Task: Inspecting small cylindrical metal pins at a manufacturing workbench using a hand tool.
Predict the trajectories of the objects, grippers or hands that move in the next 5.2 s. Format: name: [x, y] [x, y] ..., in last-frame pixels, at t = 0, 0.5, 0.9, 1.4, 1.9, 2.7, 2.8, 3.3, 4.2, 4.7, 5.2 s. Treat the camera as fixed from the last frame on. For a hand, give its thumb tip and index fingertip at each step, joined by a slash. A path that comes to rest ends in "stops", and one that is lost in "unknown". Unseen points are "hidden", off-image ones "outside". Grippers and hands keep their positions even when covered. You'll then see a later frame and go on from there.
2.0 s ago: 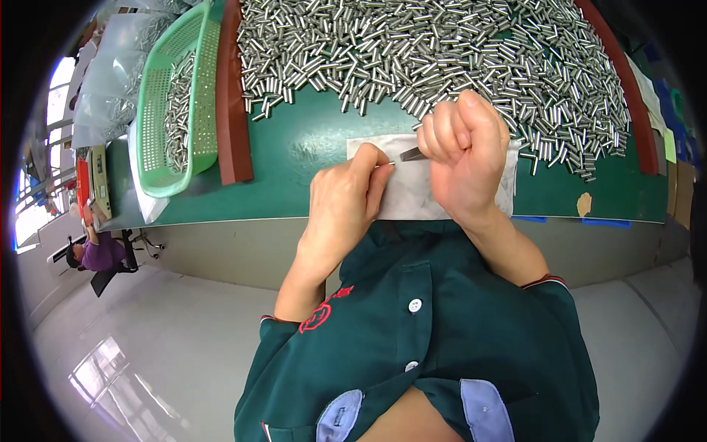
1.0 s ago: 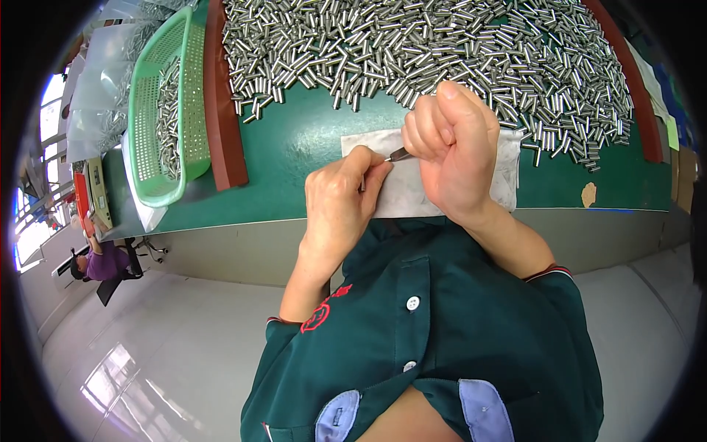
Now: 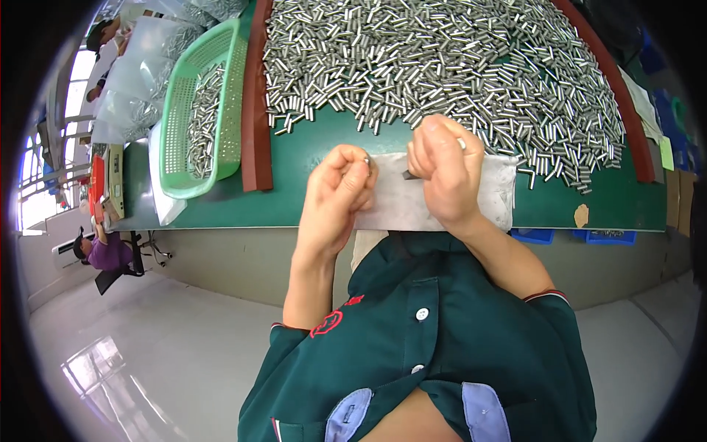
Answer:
handful of metal pins: hidden [334, 173] [338, 165] [342, 156] [336, 162] [336, 139] [330, 159] [335, 163] [334, 160] [340, 161] [336, 152]
left hand: [360, 164]/[366, 167] [316, 141]/[341, 155] [360, 129]/[347, 127] [335, 138]/[342, 135] [325, 135]/[346, 136] [352, 134]/[355, 135] [332, 139]/[335, 134] [332, 139]/[346, 137] [333, 136]/[340, 137] [336, 136]/[350, 136] [324, 113]/[323, 107]

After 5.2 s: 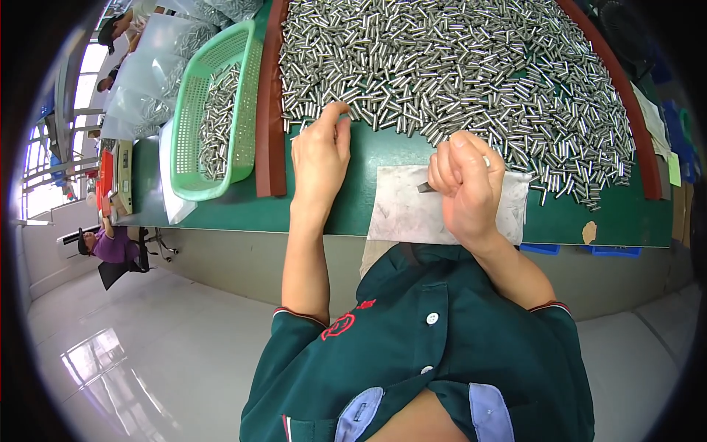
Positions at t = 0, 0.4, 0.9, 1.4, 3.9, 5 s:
handful of metal pins: [353, 163] [350, 156] [346, 148] [369, 180] hidden [214, 177]
left hand: [342, 122]/[341, 115] [343, 121]/[342, 111] [359, 140]/[350, 134] [379, 170]/[374, 170] [374, 163]/[371, 154] [228, 152]/[222, 151]

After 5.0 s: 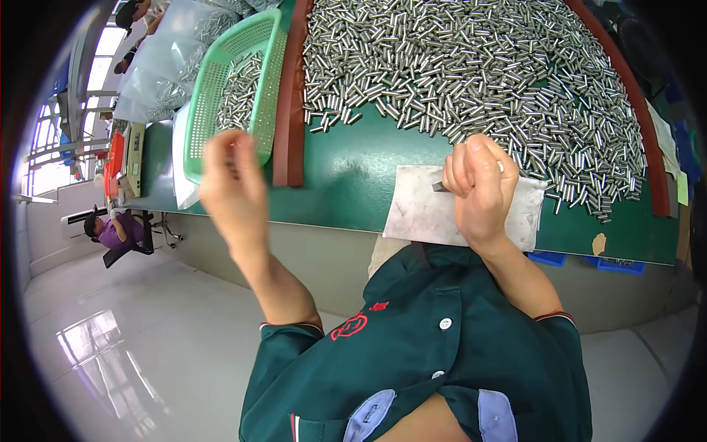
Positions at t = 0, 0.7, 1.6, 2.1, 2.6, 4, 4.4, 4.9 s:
handful of metal pins: hidden hidden hidden [372, 139] [372, 147] [371, 139] [366, 141] [344, 145]
left hand: [249, 137]/[242, 136] [347, 122]/[335, 118] [369, 128]/[359, 125] [371, 142]/[362, 134] [374, 151]/[365, 147] [366, 140]/[376, 132] [355, 139]/[380, 132] [341, 121]/[356, 131]

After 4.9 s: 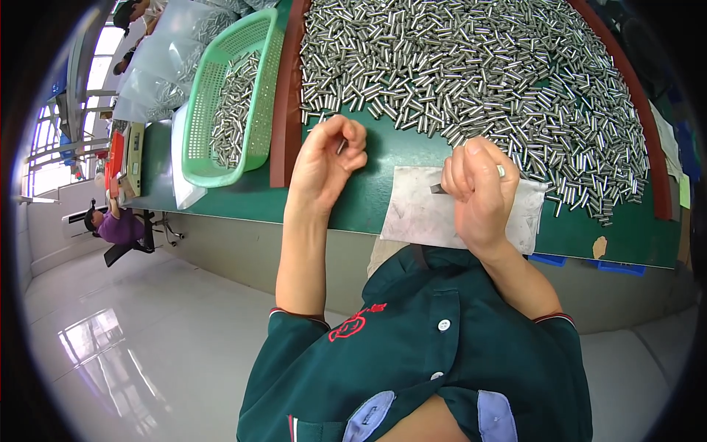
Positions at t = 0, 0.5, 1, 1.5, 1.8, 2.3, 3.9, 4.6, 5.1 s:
handful of metal pins: [341, 145] [355, 133] [367, 122] [362, 122] [361, 122] [352, 142] [386, 203] [375, 166] hidden
left hand: [339, 121]/[354, 131] [374, 119]/[361, 122] [371, 127]/[368, 121] [359, 122]/[361, 120] [353, 122]/[363, 124] [374, 136]/[375, 128] [406, 194]/[405, 188] [364, 163]/[383, 167] [355, 107]/[344, 109]

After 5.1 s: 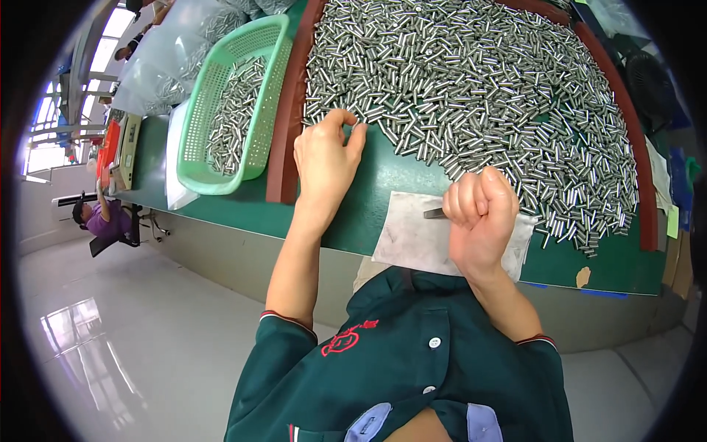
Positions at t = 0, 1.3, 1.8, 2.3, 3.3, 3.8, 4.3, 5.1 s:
handful of metal pins: hidden [348, 184] [329, 184] [311, 178] [358, 175] [364, 162] [369, 150] [358, 182]
left hand: [357, 129]/[346, 130] [370, 171]/[369, 168] [326, 161]/[338, 163] [328, 160]/[334, 156] [353, 171]/[361, 171] [360, 156]/[364, 172] [374, 152]/[373, 150] [354, 158]/[370, 162]

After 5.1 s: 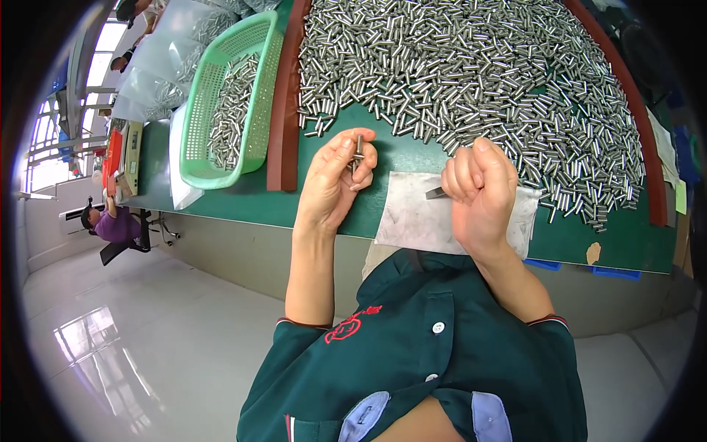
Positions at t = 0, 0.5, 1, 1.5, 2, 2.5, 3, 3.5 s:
metal scraper hand tool: [435, 193] [439, 188] [429, 214] [582, 255] [484, 202] [538, 200] [550, 191] [551, 204]
handful of metal pins: [356, 161] [349, 147] [344, 145] [339, 144] [335, 143] hidden hidden hidden
left hand: [350, 138]/[366, 141] [335, 125]/[348, 140] [316, 114]/[330, 127] [318, 112]/[334, 131] [319, 116]/[332, 129] [298, 126]/[319, 137] [234, 129]/[203, 126] [348, 111]/[342, 95]
right hand: [477, 142]/[479, 181] [477, 140]/[483, 181] [486, 157]/[487, 202] [625, 264]/[602, 289] [523, 184]/[521, 218] [518, 172]/[511, 198] [533, 153]/[530, 185] [536, 175]/[530, 203]

